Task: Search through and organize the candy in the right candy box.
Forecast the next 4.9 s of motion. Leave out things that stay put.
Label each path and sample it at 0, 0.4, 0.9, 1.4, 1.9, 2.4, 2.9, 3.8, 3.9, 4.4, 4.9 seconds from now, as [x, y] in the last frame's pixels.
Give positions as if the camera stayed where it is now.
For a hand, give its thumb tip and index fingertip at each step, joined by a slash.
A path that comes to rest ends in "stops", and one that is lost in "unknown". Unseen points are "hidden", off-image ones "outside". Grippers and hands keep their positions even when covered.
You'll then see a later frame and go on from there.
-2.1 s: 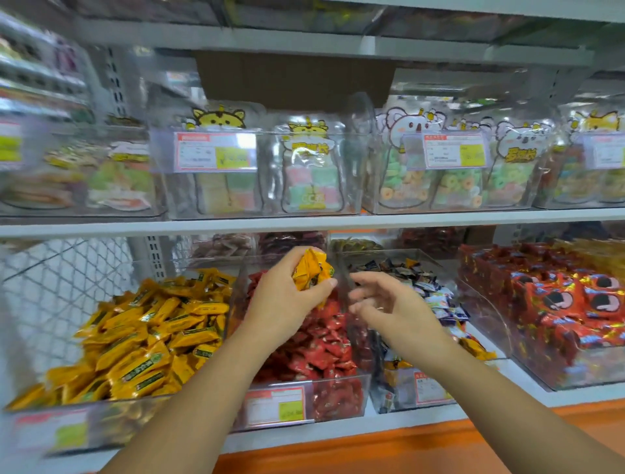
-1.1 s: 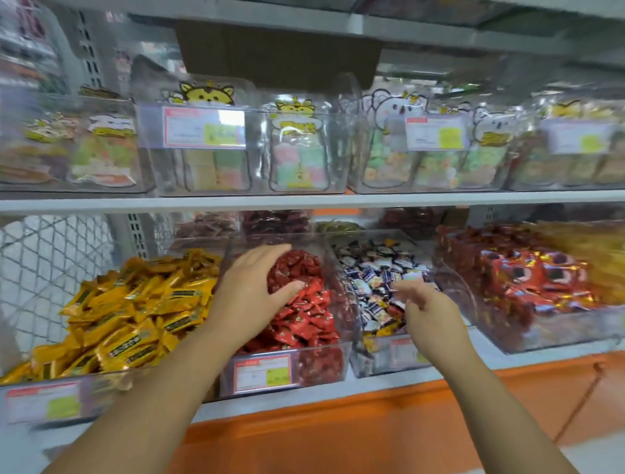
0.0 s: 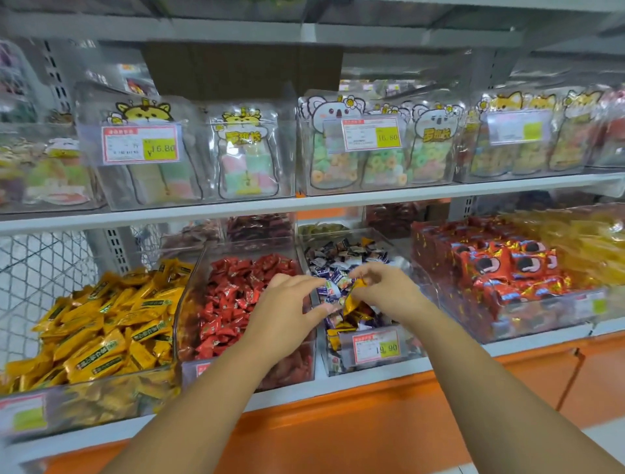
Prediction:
bunch of yellow wrapped candies: [353, 296] [322, 265] [301, 270] [310, 264] [325, 273] [325, 274] [329, 276] [326, 277] [324, 277] [218, 265] [109, 275]
pair of yellow wrapped candies: hidden hidden [353, 305] [357, 281] [338, 275] hidden hidden hidden hidden hidden hidden
yellow wrapped candy: hidden hidden hidden hidden hidden [406, 311] [403, 311] [397, 315] [399, 304] [269, 280] [140, 272]
left hand: [332, 302]/[326, 270] [321, 272]/[325, 260] [302, 273]/[309, 265] [321, 264]/[318, 266] [354, 289]/[336, 279] [343, 288]/[333, 278] [346, 288]/[336, 272] [344, 291]/[333, 286] [342, 290]/[331, 283] [238, 274]/[223, 266] [120, 282]/[100, 269]
right hand: [350, 291]/[350, 277] [346, 274]/[345, 279] [360, 312]/[346, 304] [359, 276]/[363, 282] [338, 275]/[336, 277] [413, 281]/[405, 283] [404, 317]/[394, 302] [406, 301]/[395, 292] [408, 290]/[398, 280] [288, 270]/[276, 254] [156, 271]/[149, 253]

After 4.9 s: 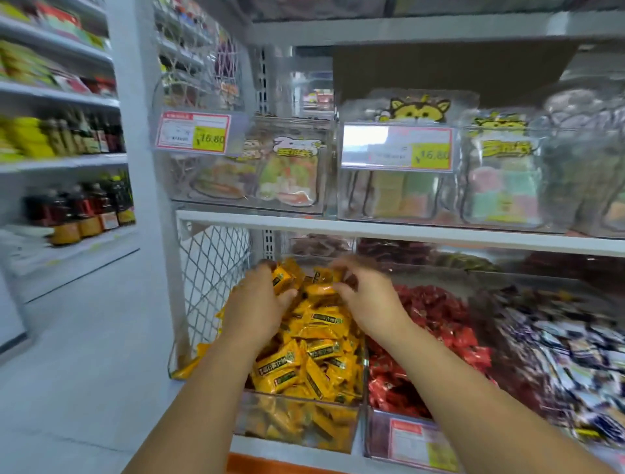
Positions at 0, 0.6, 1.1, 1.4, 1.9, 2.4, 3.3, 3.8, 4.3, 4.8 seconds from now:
bunch of yellow wrapped candies: hidden hidden hidden hidden [577, 425] [554, 342] [549, 337] [606, 368] [598, 353] [588, 347]
left hand: [296, 288]/[278, 270] [431, 315]/[417, 286] [558, 378]/[543, 329] [563, 379]/[544, 332] [579, 376]/[565, 346] [576, 353]/[576, 350] [592, 342]/[582, 356] outside outside/[612, 341] outside
right hand: [334, 285]/[327, 264] [526, 324]/[503, 314] [595, 416]/[570, 418] [586, 428]/[558, 405] [601, 430]/[580, 405] [622, 368]/[612, 362] outside outside outside outside

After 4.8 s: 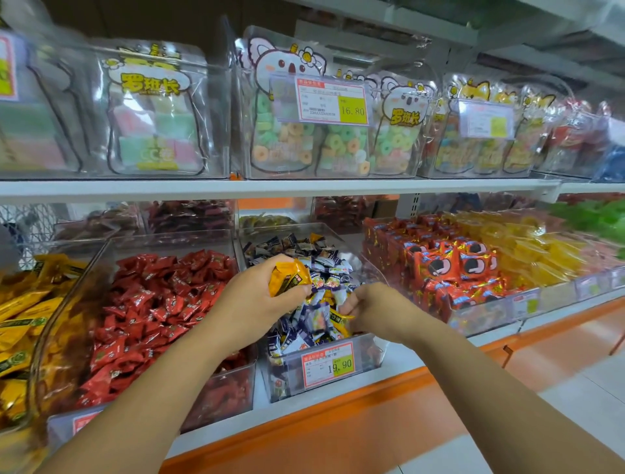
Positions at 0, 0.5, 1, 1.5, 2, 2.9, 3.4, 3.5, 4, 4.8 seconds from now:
bunch of yellow wrapped candies: [288, 277] [306, 280] [255, 255] [251, 257] [254, 256] outside hidden hidden hidden hidden
yellow wrapped candy: [341, 322] [324, 278] hidden hidden hidden hidden hidden hidden hidden hidden
yellow wrapped candy: hidden hidden [330, 295] [334, 298] [328, 283] outside hidden hidden hidden hidden
left hand: [312, 284]/[306, 280] [327, 293]/[305, 279] [279, 268]/[270, 240] [281, 271]/[270, 249] [281, 268]/[269, 238] outside outside outside [256, 299]/[257, 263] [268, 298]/[273, 278]
right hand: [349, 323]/[345, 317] [332, 274]/[325, 268] [348, 306]/[339, 287] [330, 308]/[326, 287] [339, 284]/[333, 280] [4, 257]/outside [48, 263]/[42, 256] [100, 260]/[90, 259] [328, 297]/[320, 295] [320, 286]/[315, 283]

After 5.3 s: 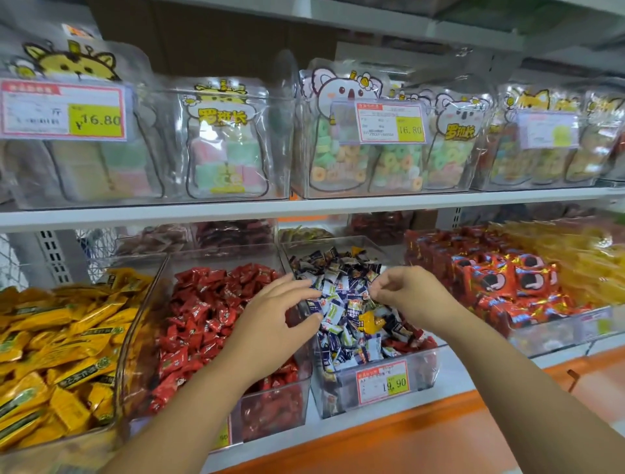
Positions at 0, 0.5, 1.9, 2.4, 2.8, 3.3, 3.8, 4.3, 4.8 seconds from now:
bunch of yellow wrapped candies: [369, 324] [342, 286] [292, 279] [280, 280] [300, 277] [283, 275] [283, 274] [280, 277] [258, 283]
yellow wrapped candy: hidden hidden hidden [358, 299] [325, 277] hidden hidden hidden hidden
red wrapped candies: hidden hidden hidden hidden hidden hidden hidden [338, 309] [321, 324]
left hand: [320, 310]/[325, 289] [342, 312]/[335, 268] [311, 285]/[317, 248] [307, 282]/[307, 271] [333, 293]/[309, 231] [303, 283]/[296, 250] [299, 279]/[294, 252] [296, 283]/[290, 254] [275, 291]/[269, 260]
right hand: [373, 290]/[374, 299] [357, 285]/[365, 285] [355, 308]/[344, 306] [356, 311]/[360, 303] [323, 288]/[320, 276] [327, 335]/[316, 321] [329, 312]/[329, 314] [337, 316]/[339, 312] [311, 330]/[305, 327]

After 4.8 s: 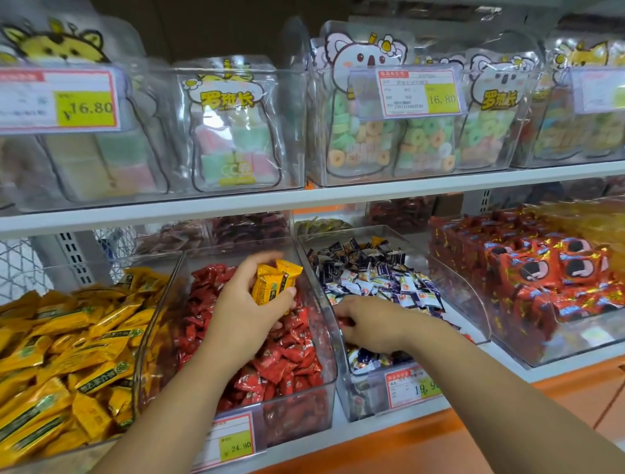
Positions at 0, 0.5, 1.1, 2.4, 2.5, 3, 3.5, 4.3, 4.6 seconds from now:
bunch of yellow wrapped candies: [275, 281] [274, 283] [281, 281] [271, 298] [279, 294] [258, 284] [265, 287] [270, 283] [275, 288]
red wrapped candies: [344, 321] [346, 323] [387, 307] hidden hidden hidden hidden hidden hidden
yellow wrapped candy: hidden hidden hidden hidden hidden [352, 344] [343, 323] [324, 281] [293, 290]
left hand: [293, 288]/[286, 256] [292, 291]/[284, 258] [299, 288]/[290, 256] [290, 307]/[284, 272] [298, 304]/[292, 267] [280, 288]/[267, 257] [285, 292]/[273, 259] [294, 286]/[278, 250] [312, 300]/[283, 250]
right hand: [334, 327]/[327, 324] [334, 336]/[333, 335] [369, 292]/[372, 291] [339, 333]/[337, 335] [338, 343]/[335, 341] [322, 255]/[319, 237] [353, 351]/[358, 347] [332, 271]/[331, 254] [304, 287]/[301, 278]

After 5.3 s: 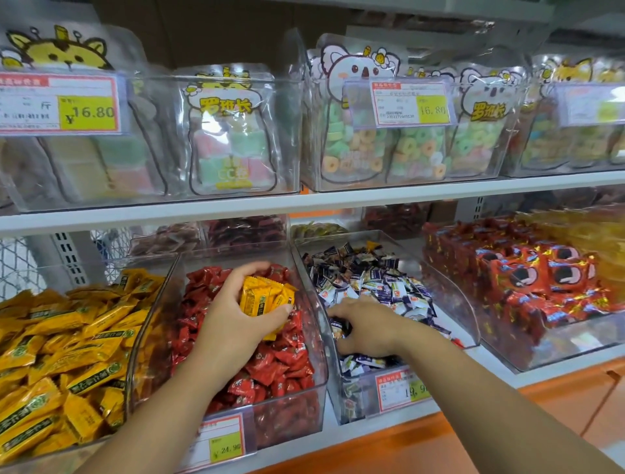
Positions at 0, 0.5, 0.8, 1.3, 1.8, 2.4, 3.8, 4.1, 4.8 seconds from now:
bunch of yellow wrapped candies: [266, 297] [265, 296] [265, 296] [265, 295] [266, 296] [255, 299] [185, 288] [94, 281] hidden
red wrapped candy: hidden [346, 330] [342, 332] [326, 306] [339, 309] [357, 313] hidden hidden hidden
left hand: [291, 307]/[274, 266] [289, 301]/[270, 263] [289, 303]/[270, 264] [290, 303]/[270, 263] [290, 305]/[271, 264] [281, 307]/[259, 266] [219, 296]/[188, 249] [121, 285]/[84, 248] [138, 285]/[117, 261]
right hand: [332, 346]/[319, 312] [361, 308]/[355, 291] [334, 335]/[327, 323] [333, 297]/[315, 293] [318, 317]/[322, 322] [329, 288]/[329, 282] [261, 265]/[259, 267] [258, 278]/[255, 280] [242, 299]/[238, 300]

